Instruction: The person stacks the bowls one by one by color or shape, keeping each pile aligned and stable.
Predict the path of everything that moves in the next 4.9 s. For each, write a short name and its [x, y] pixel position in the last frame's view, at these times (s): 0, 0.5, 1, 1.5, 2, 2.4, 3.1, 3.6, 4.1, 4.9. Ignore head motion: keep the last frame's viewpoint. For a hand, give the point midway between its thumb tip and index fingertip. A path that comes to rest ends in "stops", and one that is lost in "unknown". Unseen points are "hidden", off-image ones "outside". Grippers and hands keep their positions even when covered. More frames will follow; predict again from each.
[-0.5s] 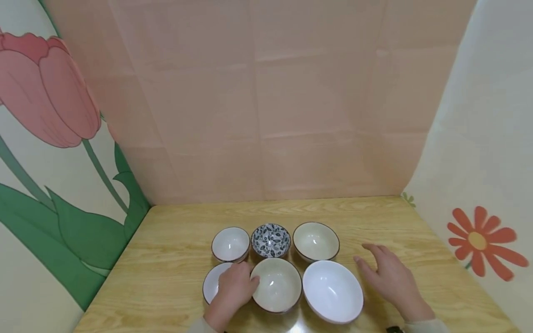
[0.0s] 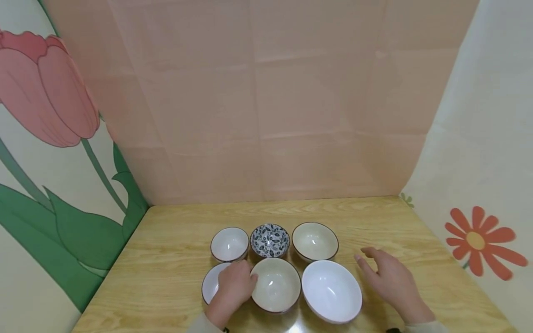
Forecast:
cream bowl with brown rim: [276, 285] [276, 285] [276, 285] [276, 281] [279, 278] [283, 270] [307, 267] [320, 272] [326, 276] [333, 286]
left hand: [268, 276] [268, 275] [269, 276] [268, 273] [269, 270] [272, 263] [293, 258] [307, 262] [314, 264] [324, 269]
right hand: [373, 253] [373, 255] [373, 256] [372, 257] [373, 259] [374, 260] [380, 263] [385, 264] [382, 266] [382, 269]

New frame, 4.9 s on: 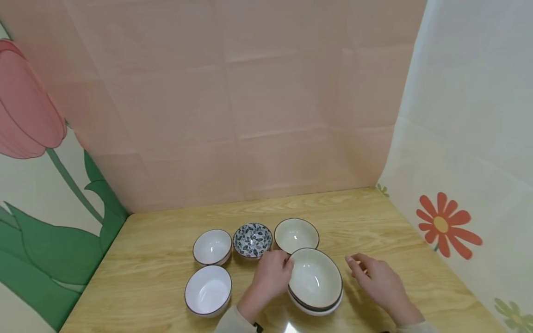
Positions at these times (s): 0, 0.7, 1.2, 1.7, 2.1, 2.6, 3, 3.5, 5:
left hand: [306, 264] [307, 263] [308, 260] [307, 259] [306, 260] [307, 259] [308, 258] [293, 265] [258, 265]
right hand: [360, 258] [350, 262] [344, 265] [344, 266] [343, 267] [344, 266] [344, 266] [345, 257] [324, 231]

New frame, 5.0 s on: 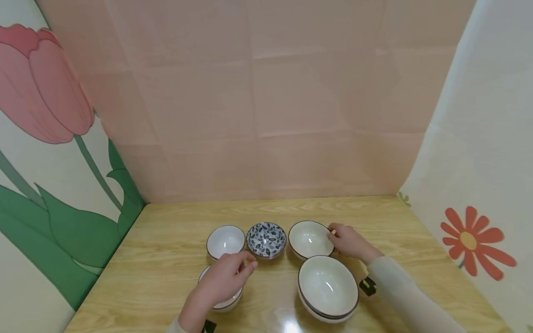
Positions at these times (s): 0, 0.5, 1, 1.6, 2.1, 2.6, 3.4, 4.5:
cream bowl with brown rim: [311, 240] [311, 241] [325, 230] [336, 226] [337, 246] [335, 267] [333, 279] [331, 282]
left hand: [271, 265] [278, 265] [282, 265] [284, 265] [297, 263] [299, 270] [301, 269] [309, 271]
right hand: [339, 236] [339, 236] [355, 225] [366, 219] [365, 238] [362, 254] [360, 262] [358, 265]

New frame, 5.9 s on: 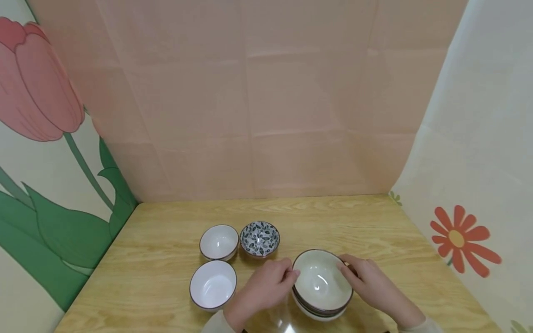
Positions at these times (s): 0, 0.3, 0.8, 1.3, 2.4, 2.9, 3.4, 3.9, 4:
left hand: [309, 276] [307, 277] [309, 276] [309, 274] [309, 274] [309, 275] [280, 274] [248, 262] [245, 261]
right hand: [349, 264] [348, 264] [349, 263] [349, 263] [348, 263] [348, 261] [329, 224] [291, 209] [289, 211]

